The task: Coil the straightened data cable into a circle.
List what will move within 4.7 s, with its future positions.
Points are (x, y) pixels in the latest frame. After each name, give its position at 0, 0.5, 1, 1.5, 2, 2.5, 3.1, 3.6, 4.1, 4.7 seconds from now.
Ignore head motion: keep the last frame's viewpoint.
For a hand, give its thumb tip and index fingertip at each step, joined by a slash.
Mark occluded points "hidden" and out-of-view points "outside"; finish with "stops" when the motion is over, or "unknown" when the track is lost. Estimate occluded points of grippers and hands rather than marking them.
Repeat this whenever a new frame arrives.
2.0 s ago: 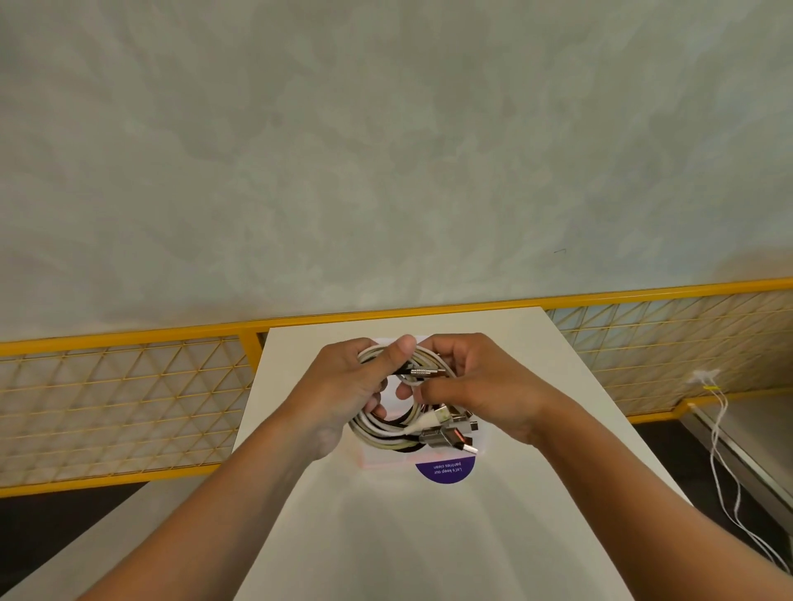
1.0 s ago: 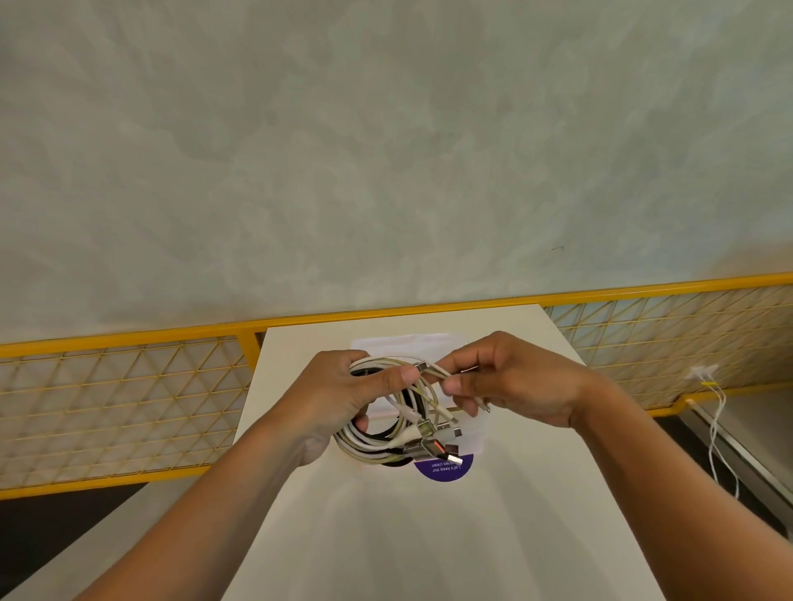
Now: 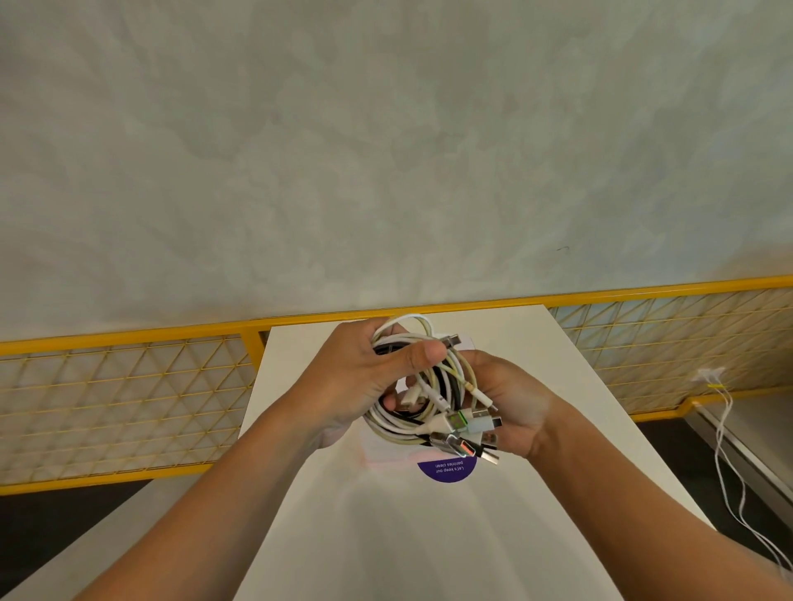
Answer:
coiled bundle of white and black data cables: (420, 387) (425, 388) (414, 390) (382, 369) (377, 352) (383, 364) (400, 375) (386, 358) (399, 354) (400, 364)
left hand: (447, 349)/(425, 363) (452, 350)/(435, 348) (447, 346)/(429, 358) (405, 316)/(382, 348) (397, 315)/(376, 338) (397, 310)/(374, 332) (409, 325)/(396, 348) (380, 301)/(374, 335) (418, 316)/(400, 324) (388, 337)/(395, 346)
right hand: (422, 380)/(400, 382) (431, 359)/(401, 384) (439, 351)/(395, 379) (396, 377)/(396, 385) (384, 378)/(393, 386) (427, 356)/(439, 354) (454, 351)/(451, 349) (453, 390)/(435, 364) (389, 378)/(405, 297) (424, 344)/(419, 301)

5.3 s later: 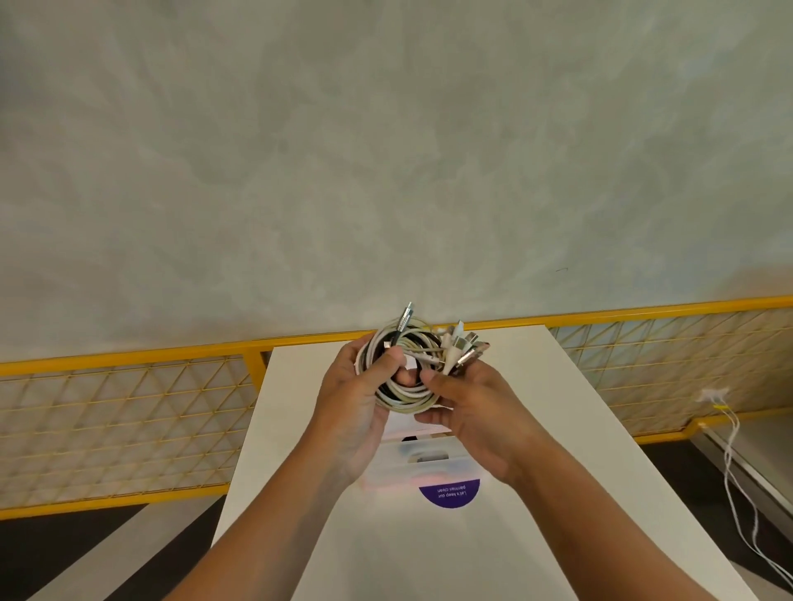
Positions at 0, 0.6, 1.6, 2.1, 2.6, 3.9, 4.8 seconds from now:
coiled bundle of white and black data cables: (406, 364) (412, 412) (419, 415) (427, 421) (425, 423) (424, 467) outside
left hand: (402, 352)/(399, 338) (429, 403)/(423, 398) (407, 370)/(411, 376) (425, 379)/(432, 365) (432, 379)/(419, 377) (421, 472)/(412, 443) outside
right hand: (420, 370)/(413, 357) (417, 396)/(408, 358) (436, 372)/(423, 382) (424, 379)/(407, 387) (432, 376)/(417, 341) (432, 453)/(413, 425) outside

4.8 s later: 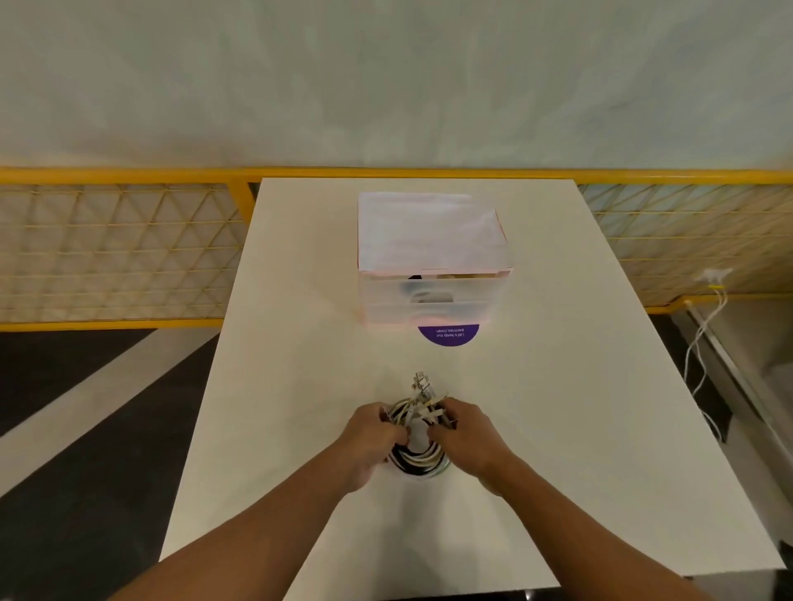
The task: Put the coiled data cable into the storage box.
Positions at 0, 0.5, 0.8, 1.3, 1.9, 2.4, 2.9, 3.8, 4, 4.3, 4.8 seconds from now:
coiled bundle of white and black data cables: (419, 435) (425, 457) (422, 458) stops
translucent plastic storage box drawer: (429, 311) (429, 311) (429, 311) (429, 311) (431, 309) (431, 319) (430, 332) (432, 346) stops
left hand: (408, 448)/(410, 426) (406, 450)/(406, 445) (401, 453)/(398, 439) (372, 302)/(363, 286) (371, 258)/(364, 271) (372, 261)/(370, 277) (374, 261)/(367, 281) (377, 275)/(338, 285) (375, 305)/(338, 317) (383, 351)/(346, 350) (380, 365)/(345, 363)
right hand: (434, 431)/(424, 422) (438, 444)/(439, 436) (437, 448)/(441, 443) (453, 345)/(453, 335) (434, 320)/(424, 299) (435, 323)/(425, 316) (436, 349)/(425, 351) (439, 370)/(441, 377) (440, 412)/(455, 409) (424, 451)/(450, 428) (426, 445)/(440, 437)

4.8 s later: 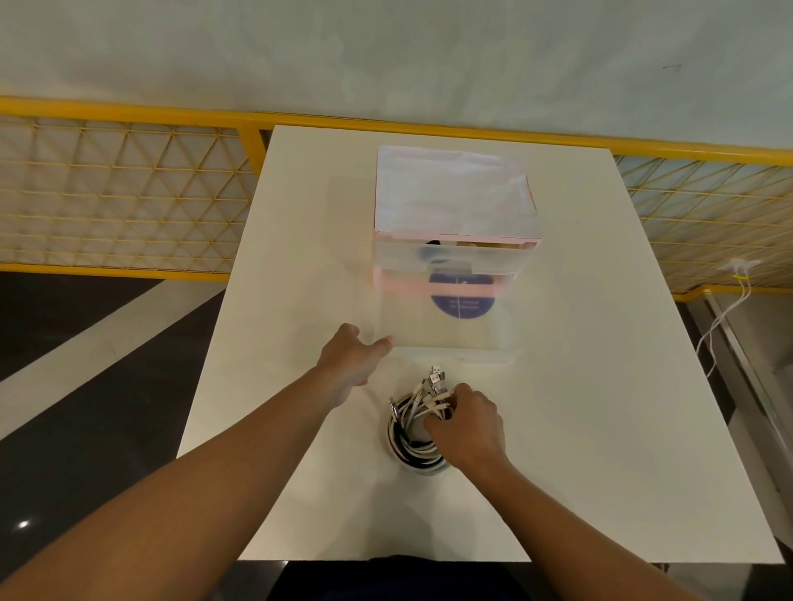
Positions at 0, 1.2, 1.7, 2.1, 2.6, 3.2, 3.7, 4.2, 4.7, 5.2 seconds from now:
coiled bundle of white and black data cables: (421, 429) (420, 427) (424, 425) (433, 415) (445, 347) (449, 293) (440, 305) (436, 317) stops
left hand: (390, 332)/(353, 327) (387, 334)/(355, 329) (391, 332)/(361, 330) (390, 330)/(363, 333) (384, 321)/(374, 339) (385, 332)/(382, 347) stops
right hand: (432, 416)/(446, 409) (428, 420)/(434, 416) (432, 416)/(439, 416) (437, 408)/(449, 407) (450, 341)/(451, 343) (455, 292)/(455, 288) (442, 295)/(452, 284) (442, 315)/(445, 309) (440, 325)/(458, 313) (452, 325)/(471, 315)

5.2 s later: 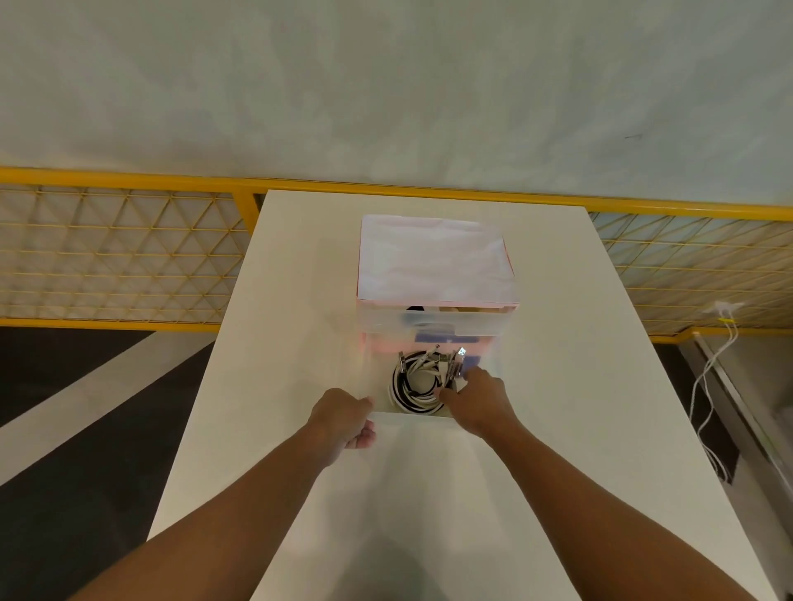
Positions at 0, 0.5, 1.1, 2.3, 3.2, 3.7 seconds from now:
coiled bundle of white and black data cables: (424, 380) (429, 327) stops
translucent plastic storage box drawer: (429, 385) (429, 385) (428, 383) (434, 347) (432, 342) (430, 341)
left hand: (370, 398)/(366, 416) (366, 327)/(340, 313) (369, 287)/(371, 304) (375, 289)/(377, 302) (374, 288)/(369, 306) (376, 283)/(357, 294)
right hand: (437, 388)/(457, 376) (460, 402)/(461, 384) (455, 415)/(444, 412) (471, 358)/(503, 346) (473, 337)/(499, 321) (480, 348)/(507, 320)

